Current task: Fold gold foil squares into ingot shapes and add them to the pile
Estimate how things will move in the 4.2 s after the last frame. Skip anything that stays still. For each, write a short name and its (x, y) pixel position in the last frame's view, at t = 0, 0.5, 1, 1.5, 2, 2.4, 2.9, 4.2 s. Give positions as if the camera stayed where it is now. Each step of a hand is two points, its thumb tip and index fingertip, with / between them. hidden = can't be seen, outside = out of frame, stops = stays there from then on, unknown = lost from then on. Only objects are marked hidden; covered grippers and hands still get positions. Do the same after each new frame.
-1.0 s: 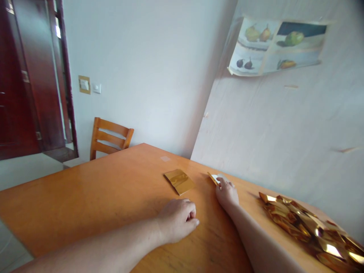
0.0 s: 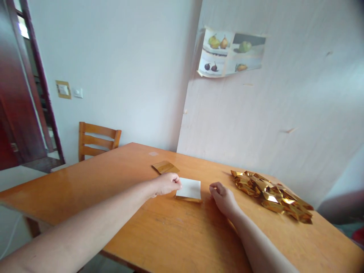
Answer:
gold foil square with white back: (189, 190) (191, 189) (188, 186) (191, 185) (196, 187) (196, 187) (196, 189) (192, 187)
left hand: (183, 188)/(180, 188) (184, 198)/(183, 199) (182, 186)/(181, 188) (187, 184)/(187, 182) (188, 188)/(189, 191) (191, 190)/(192, 193) (183, 179)/(182, 183) (184, 184)/(184, 187)
right hand: (211, 188)/(210, 191) (207, 190)/(205, 191) (201, 190)/(200, 185) (201, 189)/(204, 197) (199, 194)/(198, 184) (198, 194)/(194, 195) (204, 192)/(202, 195) (205, 189)/(209, 181)

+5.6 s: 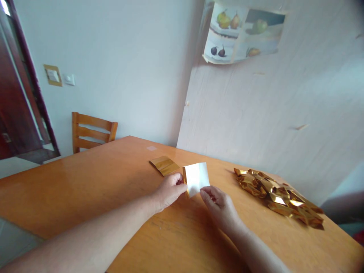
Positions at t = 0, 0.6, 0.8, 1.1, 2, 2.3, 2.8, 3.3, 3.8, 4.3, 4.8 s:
gold foil square with white back: (196, 178) (200, 200) (197, 197) (194, 194) stops
left hand: (190, 187)/(191, 186) (184, 199)/(187, 202) (184, 203)/(187, 206) (184, 206)/(187, 209) (181, 197)/(182, 200) (181, 199)/(178, 203) stops
right hand: (202, 192)/(200, 196) (219, 185)/(216, 181) (214, 187)/(213, 184) (199, 208)/(198, 209) (200, 203)/(201, 211) (199, 204)/(202, 211) (203, 202)/(200, 203) (203, 204)/(200, 202) (199, 208)/(202, 212) stops

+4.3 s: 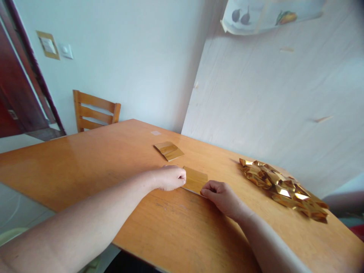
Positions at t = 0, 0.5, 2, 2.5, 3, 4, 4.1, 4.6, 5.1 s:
left hand: (183, 184)/(181, 188) (182, 184)/(181, 187) (182, 182)/(182, 183) (182, 182)/(182, 184) (184, 182)/(192, 185) (188, 188)/(201, 196) stops
right hand: (203, 192)/(205, 197) (202, 192)/(204, 196) (205, 190)/(206, 188) (205, 190)/(206, 188) (205, 190)/(206, 188) (213, 188)/(210, 190) (215, 190)/(209, 192) (211, 192)/(209, 195) (212, 188)/(208, 191)

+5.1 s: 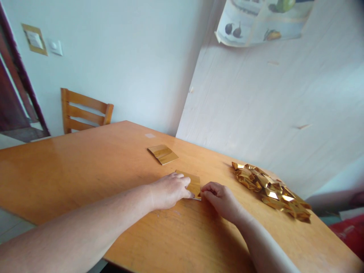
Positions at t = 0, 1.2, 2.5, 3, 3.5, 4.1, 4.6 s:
gold foil square with white back: (193, 186) (192, 183) (187, 184) (185, 184) (189, 184) stops
left hand: (183, 195)/(195, 199) (184, 196)/(194, 197) (177, 200)/(179, 200) (168, 192)/(165, 198) (176, 193)/(180, 194) (179, 189)/(179, 195) (182, 192)/(182, 193)
right hand: (206, 193)/(202, 196) (201, 192)/(196, 184) (200, 196)/(195, 185) (200, 196)/(195, 186) (200, 196)/(195, 185) (199, 197)/(195, 197) (200, 192)/(198, 198)

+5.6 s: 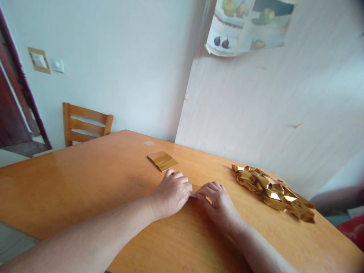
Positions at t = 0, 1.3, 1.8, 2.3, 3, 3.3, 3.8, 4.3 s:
gold foil square with white back: (193, 195) (193, 183) (186, 180) (189, 182) (191, 189) stops
left hand: (190, 192)/(187, 196) (178, 181)/(178, 187) (195, 182)/(193, 187) (190, 184)/(194, 181) (184, 198)/(186, 201) (186, 199)/(187, 204) (172, 197)/(179, 196) (173, 195)/(175, 198)
right hand: (199, 195)/(197, 200) (207, 189)/(204, 192) (198, 194)/(194, 195) (196, 198)/(191, 195) (207, 191)/(205, 190) (197, 204)/(194, 202) (200, 201)/(196, 206) (199, 200)/(195, 204)

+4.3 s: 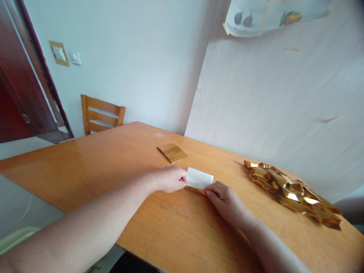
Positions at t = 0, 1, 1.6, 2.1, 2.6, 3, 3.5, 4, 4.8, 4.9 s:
left hand: (182, 186)/(184, 188) (185, 184)/(181, 187) (183, 187)/(181, 188) (184, 184)/(183, 185) (194, 190)/(201, 195) (193, 192)/(202, 198) (194, 192)/(201, 198) (191, 193)/(198, 200) (189, 189)/(196, 196) (186, 186)/(197, 190)
right hand: (209, 192)/(204, 196) (209, 193)/(207, 195) (209, 193)/(207, 195) (209, 194)/(207, 195) (208, 193)/(207, 195) (218, 189)/(214, 189) (217, 192)/(211, 196) (215, 192)/(209, 195) (208, 190)/(211, 189) (208, 191)/(210, 189)

